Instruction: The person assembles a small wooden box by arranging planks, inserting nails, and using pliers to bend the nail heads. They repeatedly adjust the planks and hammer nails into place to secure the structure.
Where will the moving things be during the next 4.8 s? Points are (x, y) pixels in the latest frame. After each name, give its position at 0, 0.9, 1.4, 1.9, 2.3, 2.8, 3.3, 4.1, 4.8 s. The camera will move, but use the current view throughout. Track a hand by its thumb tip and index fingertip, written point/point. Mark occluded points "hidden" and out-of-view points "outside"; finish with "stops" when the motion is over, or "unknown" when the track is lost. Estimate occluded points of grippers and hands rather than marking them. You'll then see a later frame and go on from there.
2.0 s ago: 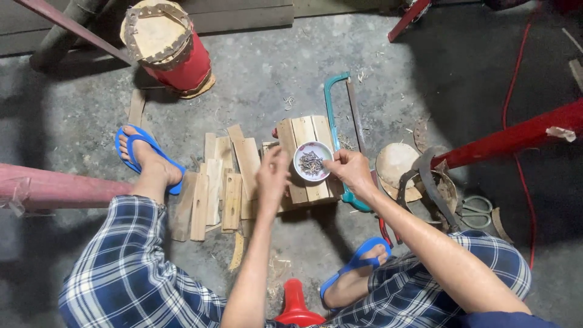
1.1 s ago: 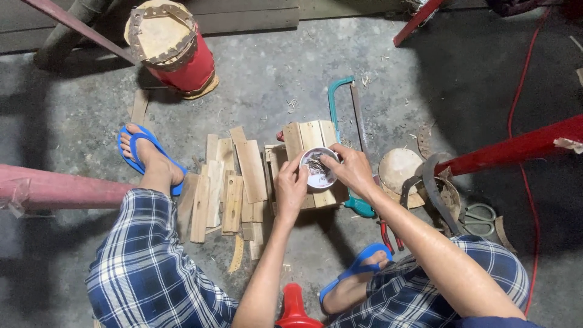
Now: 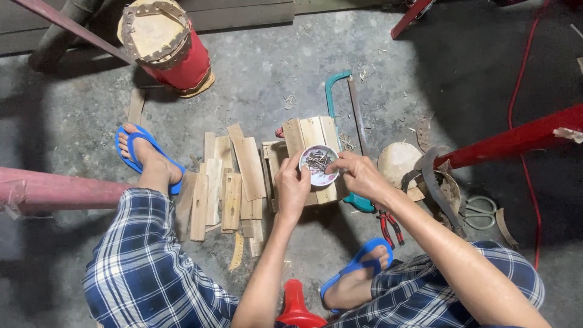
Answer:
right hand: (353, 173)/(328, 175) (350, 174)/(323, 170) (350, 173)/(327, 170) (350, 170)/(330, 169) (349, 169)/(326, 168) (344, 175)/(325, 175) (320, 191)/(319, 178) (314, 189)/(318, 180) (323, 168)/(323, 173)

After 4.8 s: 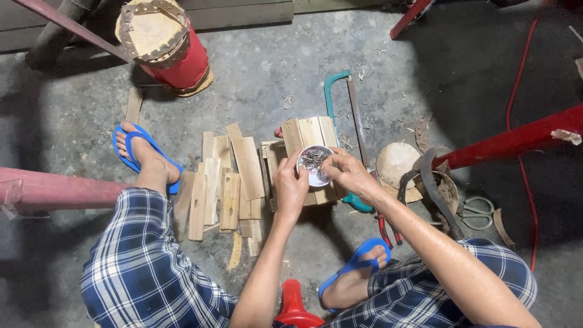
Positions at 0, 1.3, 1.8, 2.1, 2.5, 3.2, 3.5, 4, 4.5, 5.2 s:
small white bowl of nails: (316, 166) (400, 187) (403, 234) (409, 231) (407, 239) stops
left hand: (301, 171)/(300, 150) (313, 176)/(309, 155) (311, 173)/(307, 153) (312, 173)/(307, 154) (310, 174)/(305, 155) (295, 186)/(302, 196) (287, 194)/(293, 180) (291, 195)/(292, 186) (297, 193)/(295, 192) (289, 190)/(295, 193)
right hand: (323, 169)/(322, 174) (404, 182)/(404, 184) (414, 241)/(410, 242) (426, 244)/(419, 246) (393, 182)/(387, 183) (337, 170)/(333, 173) (332, 167)/(330, 171) (360, 171)/(361, 177) (323, 206)/(324, 200) (306, 202)/(309, 199)

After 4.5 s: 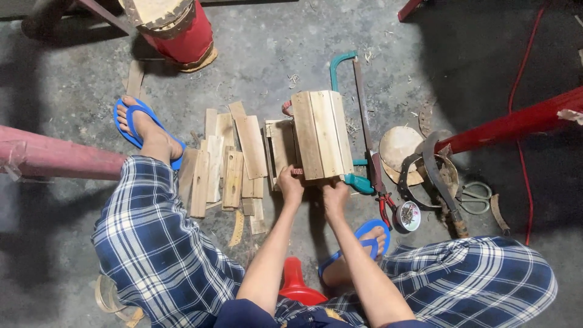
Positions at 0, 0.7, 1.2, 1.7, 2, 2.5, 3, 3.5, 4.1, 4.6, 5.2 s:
curved wooden slat box: (321, 136) (315, 136) (314, 134) (313, 137) (315, 135) (320, 136) (308, 137) stops
left hand: (300, 172)/(299, 171) (293, 168)/(299, 171) (295, 169)/(298, 171) (297, 172)/(297, 172) (296, 177)/(292, 172) (296, 180)/(302, 178) (300, 175)/(298, 175) (303, 184)/(294, 177) stops
right hand: (326, 185)/(326, 179) (311, 177)/(315, 174) (303, 166)/(309, 157) (303, 165)/(308, 157) (302, 167)/(307, 159) (304, 171)/(307, 162) (304, 167)/(309, 160) (306, 168)/(311, 165) (311, 180)/(312, 182) (312, 185)/(312, 185) (362, 199)/(361, 191)

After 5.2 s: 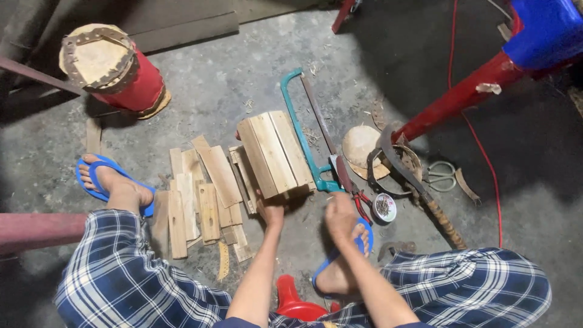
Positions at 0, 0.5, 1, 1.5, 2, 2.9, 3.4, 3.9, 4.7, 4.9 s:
red-handled pliers: (361, 202) (357, 197) (358, 191) (356, 149) (358, 154) (295, 205) (290, 203) (291, 203) (293, 206) (292, 208)
left hand: (278, 196)/(272, 191) (279, 196)/(268, 189) (277, 197)/(271, 191) (274, 196)/(269, 194) (276, 194)/(268, 191) (276, 194)/(273, 195) (275, 195)/(275, 195) (274, 197)/(279, 202) stops
right hand: (334, 202)/(331, 194) (355, 208)/(361, 194) (356, 194)/(361, 193) (365, 154)/(366, 146) (373, 154)/(351, 156) (296, 216)/(301, 200) (291, 208)/(300, 194) (292, 203)/(300, 197) (294, 206)/(303, 200) (293, 209)/(302, 208)

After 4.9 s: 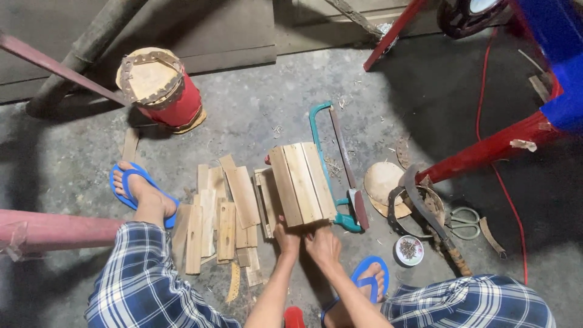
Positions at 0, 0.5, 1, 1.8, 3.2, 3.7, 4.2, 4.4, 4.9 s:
curved wooden slat box: (302, 184) (303, 183) (303, 182) (304, 180) (309, 174) (309, 175) (307, 176) (305, 176) (302, 176)
left hand: (293, 221)/(299, 228) (296, 221)/(299, 225) (298, 225)/(296, 219) (291, 219)/(298, 220) (291, 229)/(292, 225) (296, 235)/(295, 238) (294, 232)/(294, 237) stops
right hand: (311, 236)/(319, 236) (312, 242)/(321, 238) (304, 235)/(315, 229) (310, 234)/(320, 237) (308, 230)/(318, 236) (310, 230)/(319, 235) (311, 229)/(318, 236) (310, 231)/(319, 235) (313, 226)/(323, 222)

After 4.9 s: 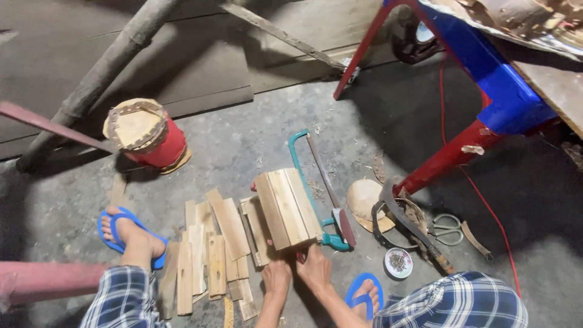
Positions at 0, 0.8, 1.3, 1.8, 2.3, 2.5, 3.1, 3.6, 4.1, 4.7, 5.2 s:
left hand: (281, 266)/(283, 272) (280, 271)/(284, 278) (279, 264)/(283, 255) (282, 264)/(283, 263) (265, 261)/(255, 237) (273, 262)/(269, 237) (273, 250)/(275, 243) (275, 251)/(278, 239) (274, 237)/(278, 232) (270, 242)/(275, 235) (270, 243)/(275, 238)
right hand: (301, 256)/(310, 251) (303, 265)/(312, 268) (300, 260)/(311, 264) (298, 262)/(310, 266) (305, 264)/(310, 266) (297, 265)/(303, 264) (297, 268)/(308, 264) (297, 266)/(309, 267) (300, 258)/(313, 250) (305, 256)/(312, 241) (305, 257)/(313, 237)

